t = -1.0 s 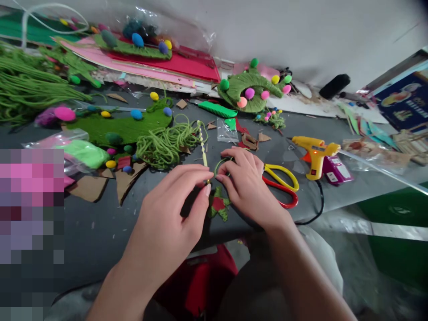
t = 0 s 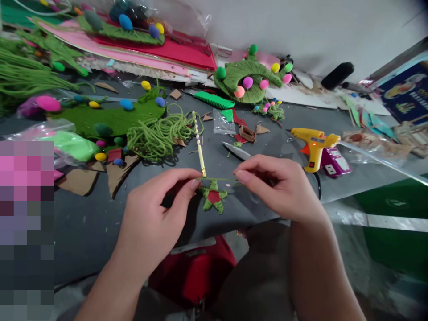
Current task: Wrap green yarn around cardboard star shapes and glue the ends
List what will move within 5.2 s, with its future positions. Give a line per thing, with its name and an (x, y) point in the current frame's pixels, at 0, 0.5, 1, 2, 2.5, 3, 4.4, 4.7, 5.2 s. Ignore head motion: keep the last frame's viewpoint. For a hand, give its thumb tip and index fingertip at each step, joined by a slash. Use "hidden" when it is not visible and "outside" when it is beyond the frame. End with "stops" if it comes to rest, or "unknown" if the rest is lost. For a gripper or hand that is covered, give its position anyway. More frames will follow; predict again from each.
short green yarn piece: (219, 179) (237, 159) (232, 163) (252, 158) (233, 157) stops
long green yarn strand: hidden hidden hidden hidden hidden hidden (261, 136) (313, 113) (219, 154)
left hand: (195, 184)/(199, 177) (192, 183)/(202, 175) (201, 189)/(203, 184) (179, 177)/(188, 173) (123, 161)/(121, 148) (137, 156)/(137, 155) (148, 167)/(159, 160) (149, 166)/(156, 160) (183, 183)/(195, 172)
right hand: (241, 174)/(242, 178) (300, 140)/(296, 139) (213, 189)/(204, 184) (287, 125)/(288, 106) (228, 141)/(222, 134) (212, 158)/(207, 160) unknown

